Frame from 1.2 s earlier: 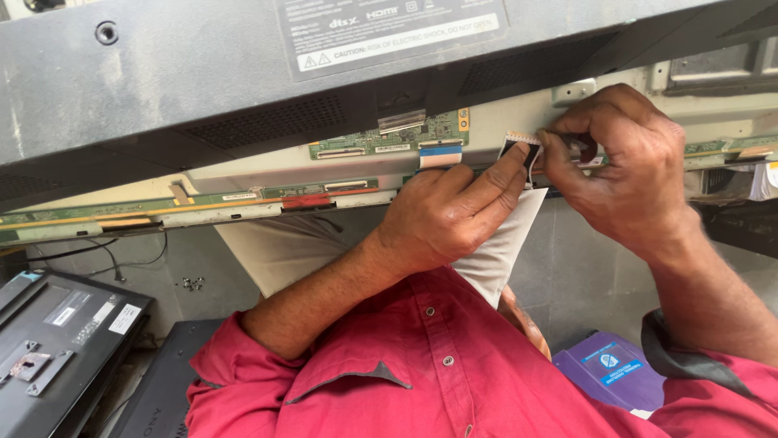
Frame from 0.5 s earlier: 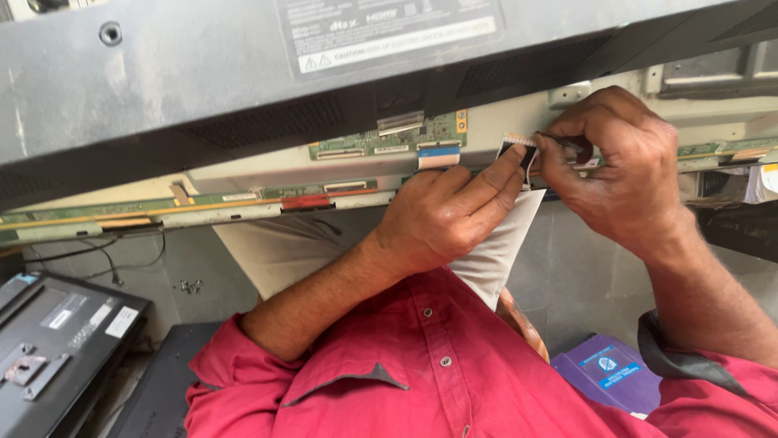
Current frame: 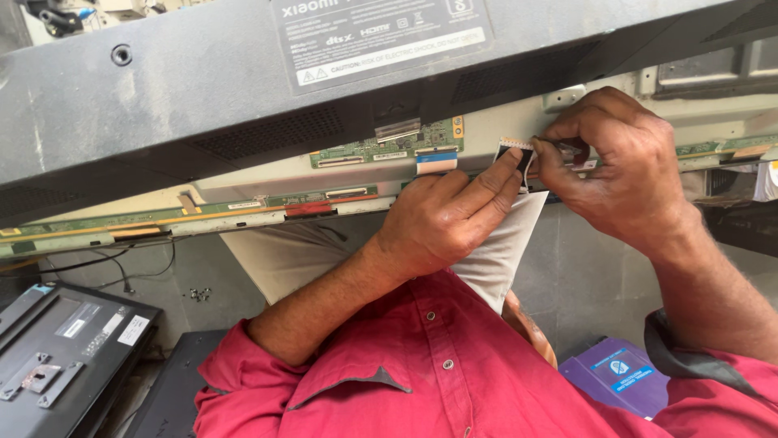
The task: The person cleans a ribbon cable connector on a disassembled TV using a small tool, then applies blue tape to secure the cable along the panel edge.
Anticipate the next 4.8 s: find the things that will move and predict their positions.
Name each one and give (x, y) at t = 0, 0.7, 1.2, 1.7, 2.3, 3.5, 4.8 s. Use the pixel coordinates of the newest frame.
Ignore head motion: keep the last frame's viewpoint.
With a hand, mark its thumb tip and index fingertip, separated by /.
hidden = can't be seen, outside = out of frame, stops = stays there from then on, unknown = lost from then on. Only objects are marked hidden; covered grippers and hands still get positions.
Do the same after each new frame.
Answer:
left hand: (492, 195)/(510, 175) (493, 194)/(511, 174) (491, 194)/(509, 176) (490, 196)/(509, 176) (488, 197)/(506, 174) (486, 198)/(498, 177) (481, 202)/(495, 179)
right hand: (541, 144)/(555, 140) (541, 145)/(554, 138) (545, 142)/(559, 138) (541, 142)/(554, 138) (529, 143)/(540, 137) (522, 141)/(532, 137) (519, 139)/(530, 135)

